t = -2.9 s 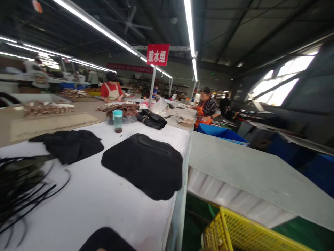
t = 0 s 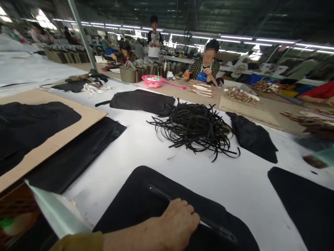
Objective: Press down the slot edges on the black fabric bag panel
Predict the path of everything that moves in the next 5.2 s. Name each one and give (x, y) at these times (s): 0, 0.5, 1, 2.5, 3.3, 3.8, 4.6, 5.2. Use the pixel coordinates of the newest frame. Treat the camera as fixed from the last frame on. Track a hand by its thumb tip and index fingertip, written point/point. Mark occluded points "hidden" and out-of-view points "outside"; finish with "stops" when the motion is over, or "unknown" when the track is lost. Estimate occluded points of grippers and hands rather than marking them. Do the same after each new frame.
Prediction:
black fabric bag panel with slot: (167, 230) (166, 232) (167, 243) (171, 245) (174, 242) (176, 245) (164, 235) (169, 241)
left hand: (190, 231)/(192, 229) (173, 222)/(178, 223) (170, 207)/(173, 216) (171, 216)/(179, 214) (143, 200)/(156, 204) (135, 199)/(150, 197) (134, 194)/(148, 191) (135, 197)/(155, 196)

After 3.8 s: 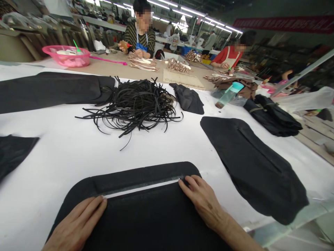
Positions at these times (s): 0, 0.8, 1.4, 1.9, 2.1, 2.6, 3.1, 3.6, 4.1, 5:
black fabric bag panel with slot: (149, 216) (126, 227) (140, 221) (132, 227) (134, 223) (139, 220) (137, 220) (138, 217) stops
left hand: (85, 219)/(106, 203) (73, 221)/(97, 201) (81, 220)/(111, 198) (79, 213)/(97, 197) (94, 202)/(110, 193) (101, 197)/(109, 195) (103, 192)/(109, 189) (104, 189)/(109, 191) (106, 187)/(110, 189) (111, 197)/(119, 193)
right hand: (191, 189)/(179, 180) (167, 199)/(155, 191) (149, 205)/(141, 191) (156, 195)/(147, 194) (128, 195)/(122, 197) (123, 190)/(118, 195) (124, 190)/(122, 189) (162, 180)/(159, 182) (162, 176)/(162, 181) (164, 173)/(164, 179)

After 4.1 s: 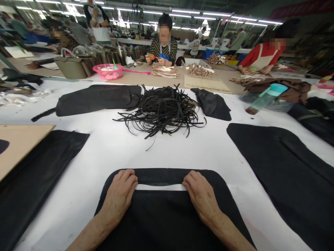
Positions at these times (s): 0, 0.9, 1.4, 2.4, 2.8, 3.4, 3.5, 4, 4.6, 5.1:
black fabric bag panel with slot: (164, 215) (163, 216) (164, 214) (164, 216) (165, 214) (170, 213) (170, 213) (171, 212) (172, 210) (174, 210)
left hand: (136, 181)/(138, 183) (139, 191)/(146, 189) (143, 199)/(160, 182) (113, 195)/(132, 182) (163, 198)/(172, 185) (163, 193)/(175, 183) (165, 192)/(175, 182) (170, 197)/(179, 182) (181, 192)/(193, 181) (180, 190)/(198, 181)
right hand: (185, 181)/(185, 186) (188, 178)/(187, 184) (188, 178)/(187, 184) (187, 178)/(188, 185) (188, 180)/(187, 185) (195, 183)/(193, 180) (198, 183)/(197, 183) (200, 184)/(199, 184) (203, 186)/(202, 180) (204, 182)/(205, 181)

